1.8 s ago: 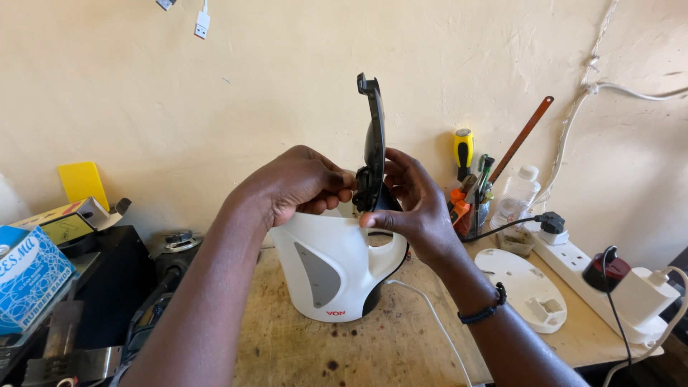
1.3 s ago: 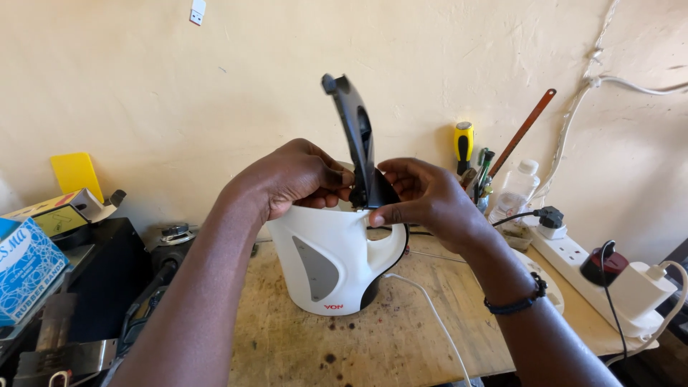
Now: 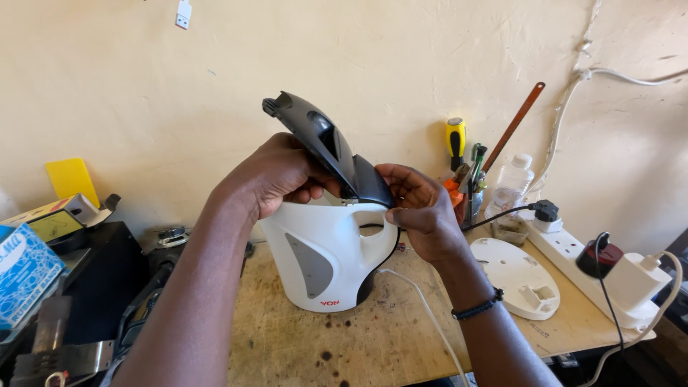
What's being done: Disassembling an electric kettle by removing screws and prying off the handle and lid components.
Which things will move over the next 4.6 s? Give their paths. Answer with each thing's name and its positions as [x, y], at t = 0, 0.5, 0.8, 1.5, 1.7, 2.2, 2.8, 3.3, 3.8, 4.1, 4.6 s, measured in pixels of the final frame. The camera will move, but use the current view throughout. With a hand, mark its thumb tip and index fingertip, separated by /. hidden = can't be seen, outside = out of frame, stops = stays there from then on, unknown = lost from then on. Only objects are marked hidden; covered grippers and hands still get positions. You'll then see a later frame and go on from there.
white electric kettle body: [321, 255] [321, 255] [321, 255] [321, 255] [321, 255] [321, 255] [321, 255] [321, 255] [321, 255] [310, 240] [320, 235]
black kettle lid: [316, 140] [321, 143] [318, 140] [321, 144] [334, 133] [310, 120] [261, 109] [289, 110] [158, 177] [239, 252] [245, 256]
black kettle handle cover: [372, 185] [373, 187] [375, 183] [373, 190] [373, 191] [366, 185] [367, 182] [361, 172] [357, 190] [364, 189] [369, 175]
left hand: [333, 179]/[338, 174] [335, 180]/[340, 178] [334, 186]/[340, 179] [320, 146]/[334, 147] [299, 148]/[331, 126] [361, 158]/[345, 146] [298, 113]/[281, 112] [314, 104]/[305, 108] [175, 157]/[166, 177] [266, 237]/[254, 255] [236, 243]/[207, 279]
right hand: [380, 221]/[379, 171] [389, 223]/[389, 179] [391, 225]/[398, 182] [382, 225]/[382, 175] [382, 224]/[376, 171] [349, 214]/[361, 143] [371, 176]/[373, 144] [329, 171]/[336, 107] [340, 223]/[343, 158] [351, 230]/[363, 159] [368, 209]/[372, 207]

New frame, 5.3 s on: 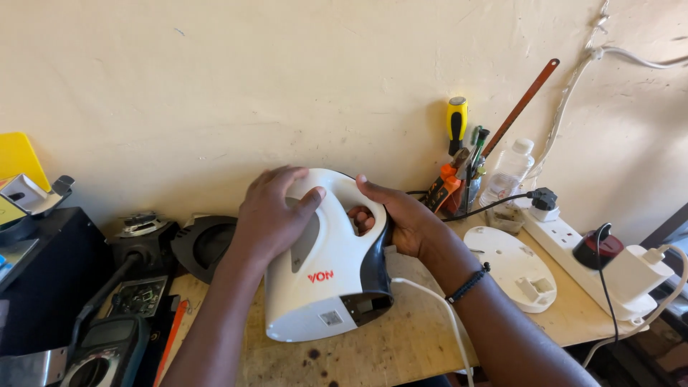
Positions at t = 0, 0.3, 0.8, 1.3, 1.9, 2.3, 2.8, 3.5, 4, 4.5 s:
white electric kettle body: [320, 258] [324, 260] [315, 257] [296, 258] [297, 259] [297, 254] [297, 261] [312, 268] [312, 269] [319, 264]
black kettle handle cover: [376, 263] [383, 241] [380, 225] [351, 218] [371, 223] [372, 221] [361, 209] [358, 208] [367, 211] [374, 214]
left hand: [320, 188]/[304, 173] [310, 191]/[285, 178] [286, 191]/[263, 187] [258, 197]/[236, 192] [305, 196]/[320, 194] [328, 198]/[315, 201] [325, 201]/[319, 221] [333, 203]/[323, 213] [336, 210]/[328, 211] [340, 210]/[336, 212]
right hand: [357, 181]/[354, 206] [362, 189]/[366, 206] [388, 268]/[389, 253] [359, 259]/[373, 241] [365, 244]/[374, 226] [372, 243]/[376, 220] [372, 242]/[378, 223] [388, 235]/[386, 224] [335, 193]/[328, 184] [360, 190]/[351, 185]

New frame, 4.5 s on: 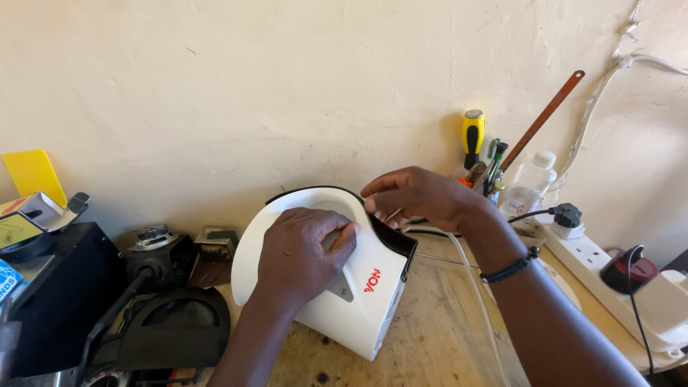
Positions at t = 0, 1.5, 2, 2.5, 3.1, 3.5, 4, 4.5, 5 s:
white electric kettle body: [328, 285] [316, 274] [322, 276] [314, 287] [319, 257] [316, 259] [322, 257] stops
black kettle handle cover: [385, 232] [386, 248] [397, 239] [390, 252] [391, 224] [386, 221] [391, 218] [392, 221] [391, 224]
left hand: [350, 228]/[346, 230] [297, 179]/[294, 209] [280, 191]/[293, 208] [275, 194]/[276, 221] [266, 181]/[275, 201] [257, 173]/[271, 198] [253, 171]/[285, 188] [249, 167]/[287, 178] [257, 172]/[286, 186]
right hand: [371, 207]/[362, 201] [361, 204]/[354, 203] [360, 200]/[352, 199] [353, 210]/[343, 208] [345, 182]/[333, 177] [341, 184]/[323, 172] [293, 163]/[299, 168] [285, 163]/[290, 165] [291, 160]/[298, 170]

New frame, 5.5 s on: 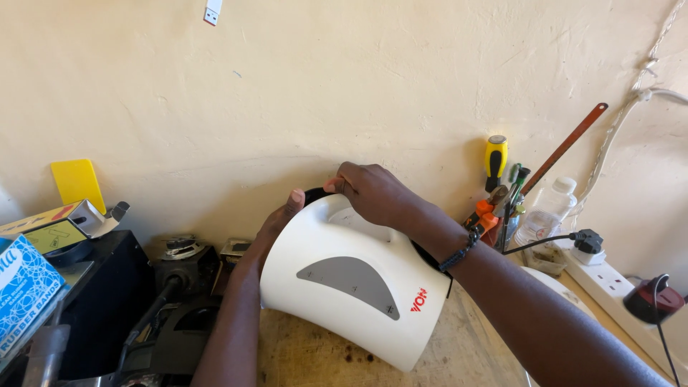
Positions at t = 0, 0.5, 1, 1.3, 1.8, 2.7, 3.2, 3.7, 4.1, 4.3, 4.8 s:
white electric kettle body: [350, 282] [352, 283] [351, 285] [351, 283] [349, 289] [345, 290] [346, 292] [346, 292] [338, 291] stops
black kettle handle cover: [421, 254] [427, 258] [422, 248] [422, 246] [419, 251] [414, 251] [416, 252] [417, 251] [401, 246] stops
left hand: [306, 188]/[317, 205] [313, 187]/[320, 207] [304, 182]/[334, 200] [318, 211]/[333, 216] [321, 212]/[336, 213] [313, 217]/[326, 227] [310, 223]/[329, 225] [311, 224]/[334, 214] [308, 224]/[322, 235] [298, 217]/[290, 240] [303, 218]/[310, 237]
right hand: [326, 180]/[343, 192] [331, 180]/[347, 191] [343, 185]/[343, 181] [350, 182]/[347, 179] [356, 183]/[348, 187] [391, 212]/[380, 206] [392, 212]/[380, 203] [395, 214]/[384, 205] [438, 235]/[430, 213] [457, 281]/[455, 269] [418, 308]/[428, 282]

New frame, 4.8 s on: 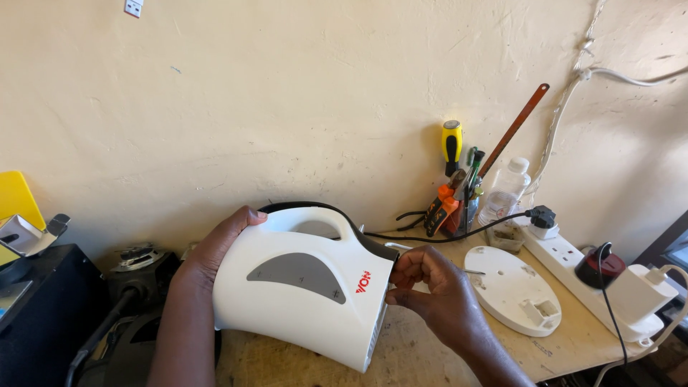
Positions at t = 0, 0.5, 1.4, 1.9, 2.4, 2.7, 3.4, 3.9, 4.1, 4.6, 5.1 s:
white electric kettle body: [303, 288] [311, 291] [315, 289] [319, 288] [318, 274] [309, 267] [317, 245] [317, 240] [317, 251] [325, 263] [329, 262]
black kettle handle cover: [363, 236] [372, 240] [375, 238] [380, 234] [368, 220] [360, 219] [328, 217] [335, 269] [346, 286] [365, 302] [371, 300]
left hand: [262, 218]/[272, 237] [268, 223]/[289, 239] [270, 225]/[296, 239] [273, 226]/[299, 238] [277, 228]/[289, 232] [263, 228]/[276, 219] [260, 264]/[254, 167] [247, 230]/[272, 212] [253, 234]/[282, 220] [315, 210]/[274, 252] [296, 212]/[271, 246]
right hand: [385, 298]/[394, 273] [403, 303]/[416, 274] [394, 302]/[400, 244] [412, 295]/[409, 239] [399, 268]/[391, 214] [391, 265]/[375, 228] [389, 255]/[395, 205] [378, 272]/[376, 234] [387, 284]/[377, 279] [399, 291]/[419, 328] [373, 257]/[378, 229]

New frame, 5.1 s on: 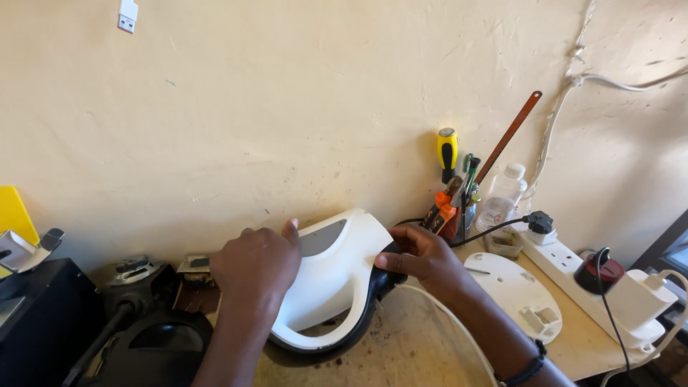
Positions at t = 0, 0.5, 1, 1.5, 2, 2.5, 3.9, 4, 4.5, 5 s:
white electric kettle body: [325, 271] [325, 286] [324, 285] [323, 285] [325, 285] [322, 285] [317, 287] stops
black kettle handle cover: [368, 310] [379, 320] [377, 319] [378, 318] [376, 319] [374, 321] [391, 336] [391, 334] [386, 337] [383, 341]
left hand: [290, 220]/[266, 255] [400, 261]/[374, 213] [382, 226]/[368, 215] [382, 226]/[370, 215] [387, 230]/[375, 217] [389, 231]/[377, 218] [375, 222]/[363, 215] stops
right hand: [368, 266]/[374, 237] [384, 265]/[391, 249] [382, 261]/[391, 248] [381, 259]/[396, 251] [368, 263]/[398, 267] [375, 266]/[396, 270] [412, 267]/[402, 262] [414, 272]/[401, 266] [414, 273]/[403, 265] [416, 284]/[406, 272]

